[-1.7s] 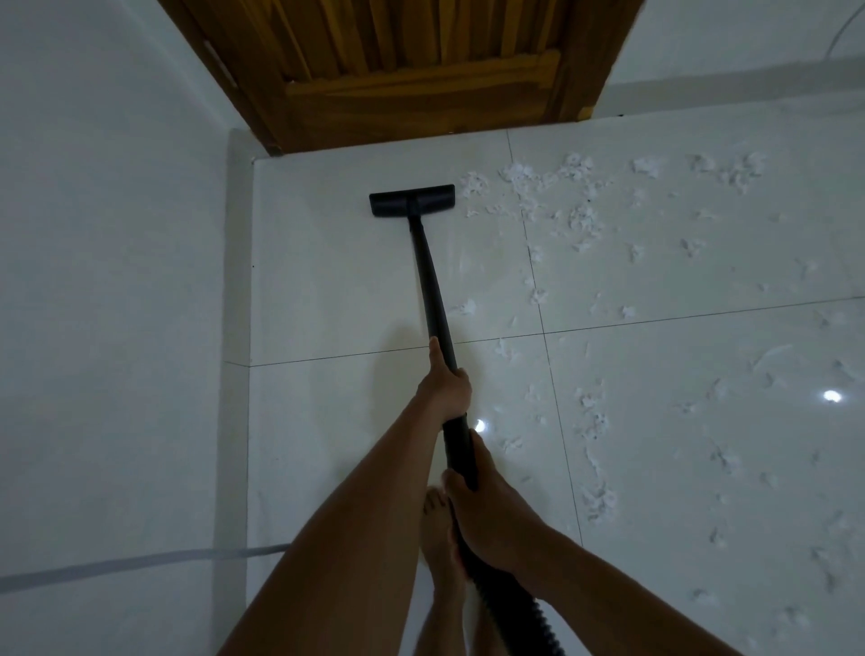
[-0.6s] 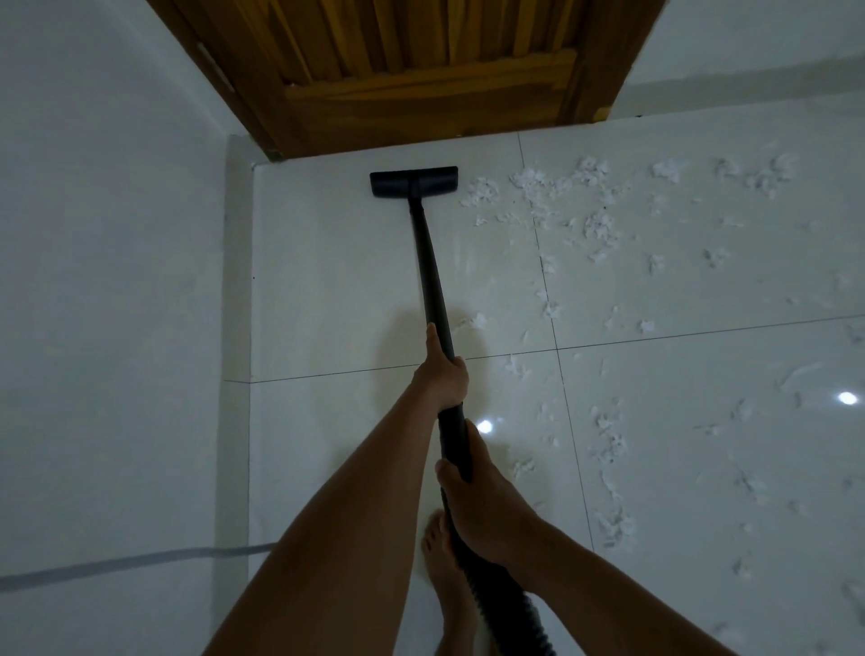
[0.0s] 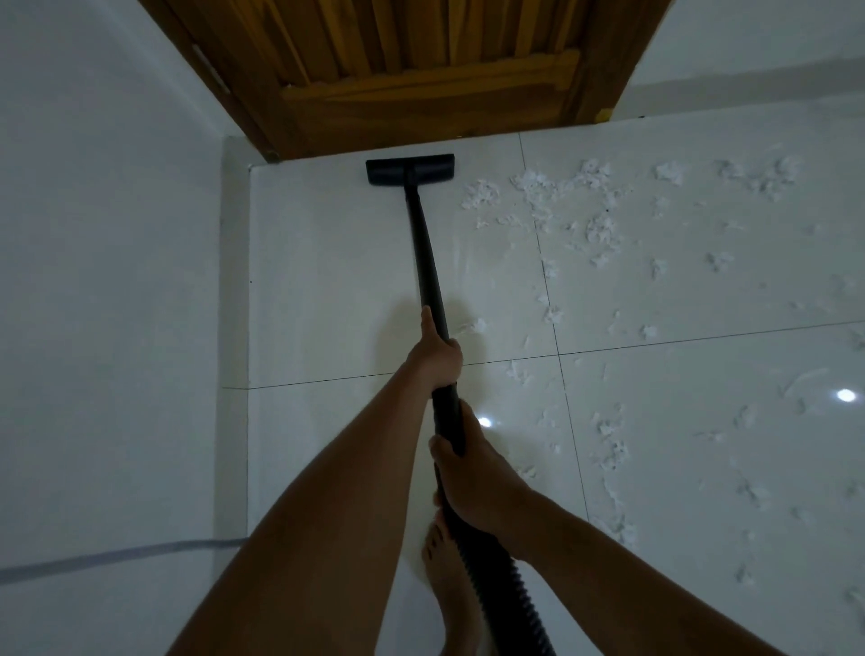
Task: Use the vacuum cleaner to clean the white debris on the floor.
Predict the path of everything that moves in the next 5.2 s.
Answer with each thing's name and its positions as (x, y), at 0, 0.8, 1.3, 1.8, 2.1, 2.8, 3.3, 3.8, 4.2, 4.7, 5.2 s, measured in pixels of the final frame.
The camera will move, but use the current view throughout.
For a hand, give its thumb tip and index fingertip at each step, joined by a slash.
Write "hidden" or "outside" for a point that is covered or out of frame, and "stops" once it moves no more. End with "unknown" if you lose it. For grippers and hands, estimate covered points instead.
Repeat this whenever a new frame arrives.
black vacuum wand with floor nozzle and hose: (430, 289) (445, 351) (475, 487) (479, 613) outside outside outside outside outside outside outside
left hand: (453, 342)/(423, 305) (468, 402)/(436, 359) (503, 535)/(461, 478) (505, 641)/(461, 574) outside outside outside outside outside outside outside
right hand: (437, 434)/(447, 390) (459, 526)/(464, 467) outside/(513, 636) outside outside outside outside outside outside outside unknown

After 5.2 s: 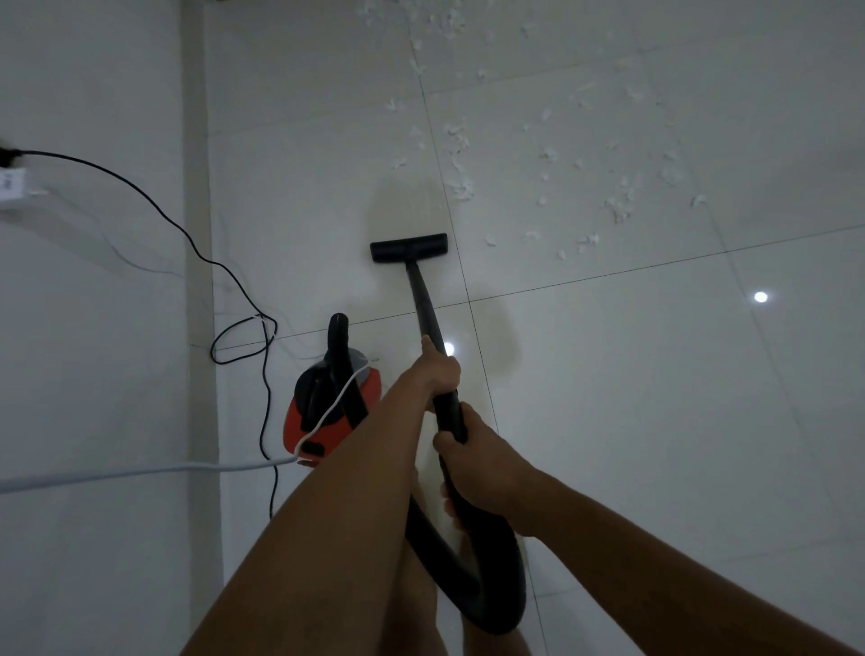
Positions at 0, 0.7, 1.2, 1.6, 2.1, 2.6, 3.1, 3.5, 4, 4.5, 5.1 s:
black vacuum wand with floor nozzle and hose: (428, 325) (427, 306) (422, 279) (418, 263) (415, 263) (411, 264) (411, 227) (408, 199) (400, 173) (399, 133) (402, 100)
red and black vacuum canister: (330, 403) (329, 413) (328, 410) (326, 411) (326, 411) (331, 415) (325, 417) (317, 419) (332, 385) hidden hidden
left hand: (453, 362)/(424, 332) (449, 352)/(425, 322) (443, 324)/(420, 298) (439, 309)/(417, 284) (435, 307)/(412, 282) (436, 311)/(412, 285) (434, 271)/(410, 250) (430, 245)/(408, 225) (422, 219)/(402, 200) (420, 178)/(400, 160) (423, 147)/(403, 131)
right hand: (436, 437)/(433, 412) (429, 418)/(439, 387) (425, 385)/(435, 350) (420, 366)/(435, 335) (415, 366)/(424, 336) (414, 370)/(429, 337) (414, 324)/(431, 296) (411, 290)/(429, 264) (404, 254)/(420, 233) (401, 210)/(413, 187) (410, 164)/(420, 148)

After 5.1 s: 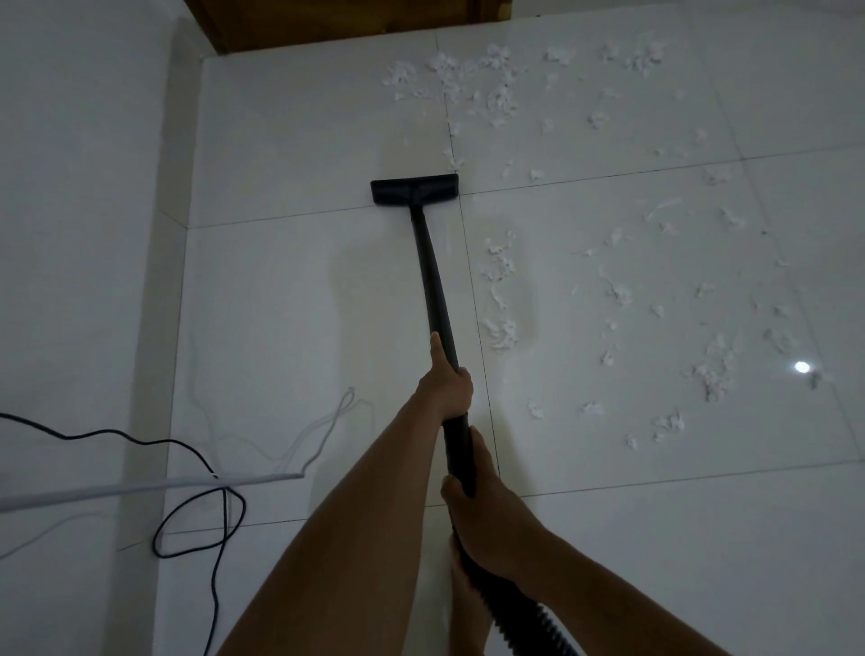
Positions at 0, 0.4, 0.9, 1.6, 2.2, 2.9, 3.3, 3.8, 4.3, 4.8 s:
black vacuum wand with floor nozzle and hose: (437, 311) (431, 317) (412, 291) (391, 217) (375, 142) (366, 100) (378, 127) (372, 98) (365, 38) (361, 8)
left hand: (464, 370)/(434, 333) (459, 379)/(425, 339) (442, 354)/(409, 315) (420, 282)/(392, 248) (406, 210)/(381, 183) (393, 167)/(371, 142) (407, 196)/(382, 169) (400, 166)/(376, 141) (390, 107)/(369, 87) (385, 78)/(366, 58)
right hand: (444, 469)/(463, 414) (436, 495)/(455, 425) (409, 453)/(432, 392) (380, 344)/(407, 303) (367, 241)/(392, 210) (352, 187)/(376, 165) (369, 219)/(390, 190) (363, 186)/(382, 161) (353, 110)/(372, 92) (351, 62)/(367, 54)

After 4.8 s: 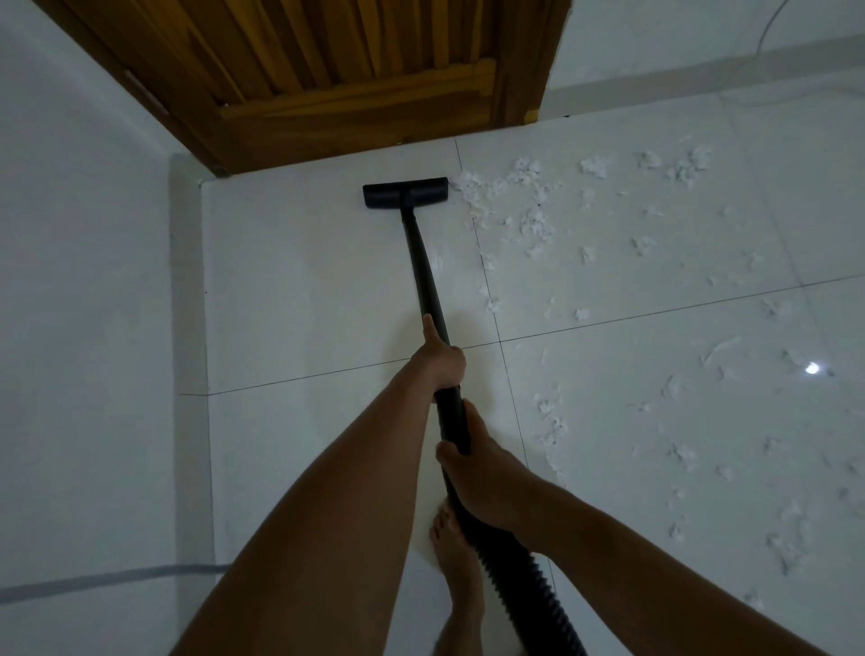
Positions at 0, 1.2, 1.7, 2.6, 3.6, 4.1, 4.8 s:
black vacuum wand with floor nozzle and hose: (428, 300) (420, 275) (425, 256) (407, 234) (404, 253) (419, 372) (489, 577)
left hand: (454, 354)/(424, 314) (446, 334)/(419, 295) (448, 317)/(421, 277) (438, 288)/(405, 258) (434, 307)/(405, 274) (449, 414)/(416, 376) (509, 587)/(471, 539)
right hand: (443, 439)/(450, 389) (417, 413)/(421, 384) (424, 387)/(428, 358) (418, 354)/(421, 322) (416, 387)/(420, 347) (436, 537)/(443, 475) outside

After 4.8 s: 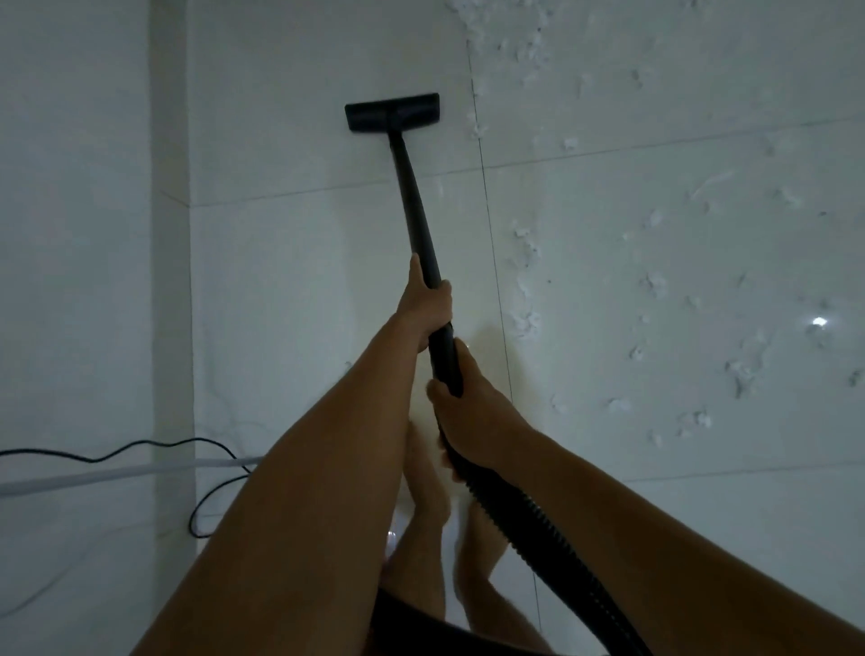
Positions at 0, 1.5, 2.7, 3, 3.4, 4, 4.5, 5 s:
black vacuum wand with floor nozzle and hose: (422, 243) (421, 369) outside outside outside outside outside outside
red and black vacuum canister: (331, 522) (331, 522) (331, 522) (331, 522) (336, 565) (337, 587) (337, 639) outside
left hand: (446, 285)/(416, 252) (445, 404)/(415, 365) outside outside outside outside outside outside
right hand: (431, 381)/(445, 330) (422, 535)/(436, 479) outside outside outside outside outside outside

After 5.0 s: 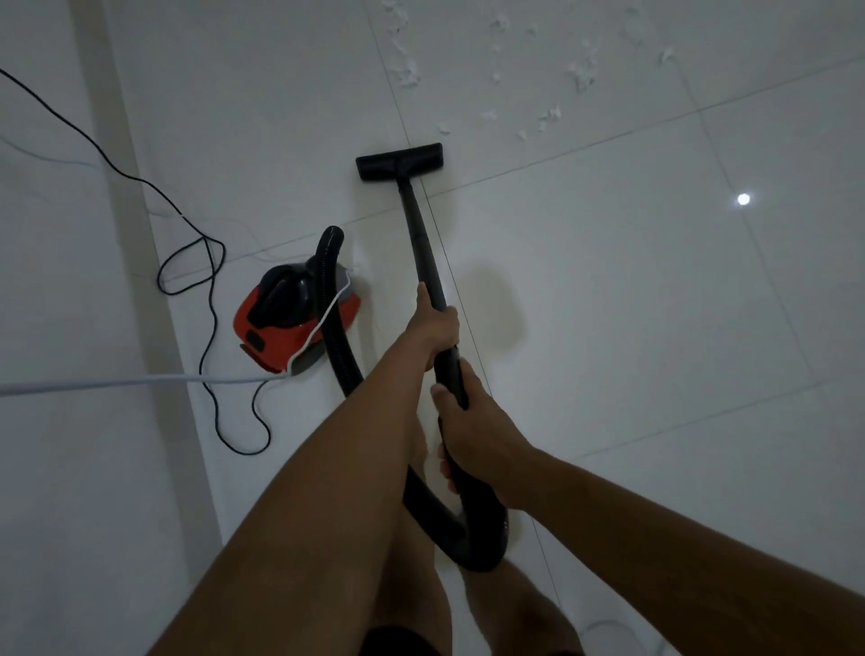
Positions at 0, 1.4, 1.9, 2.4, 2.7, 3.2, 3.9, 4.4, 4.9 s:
black vacuum wand with floor nozzle and hose: (426, 271) (474, 284) (477, 287) (475, 285) (470, 271) (460, 216) (452, 124) (467, 91) (454, 84)
red and black vacuum canister: (293, 317) (327, 325) (330, 325) (330, 325) (330, 325) (323, 293) (324, 252) (339, 234) (329, 226)
left hand: (450, 313)/(417, 284) (493, 332)/(463, 300) (496, 330)/(466, 300) (491, 324)/(464, 296) (487, 312)/(460, 286) (481, 262)/(452, 239) (474, 175)/(443, 156) (491, 139)/(458, 128) (475, 133)/(446, 123)
right hand: (429, 386)/(448, 353) (481, 407)/(492, 376) (486, 404)/(495, 375) (488, 403)/(490, 373) (482, 388)/(482, 360) (481, 329)/(480, 299) (473, 221)/(479, 200) (496, 181)/(493, 164) (479, 166)/(478, 156)

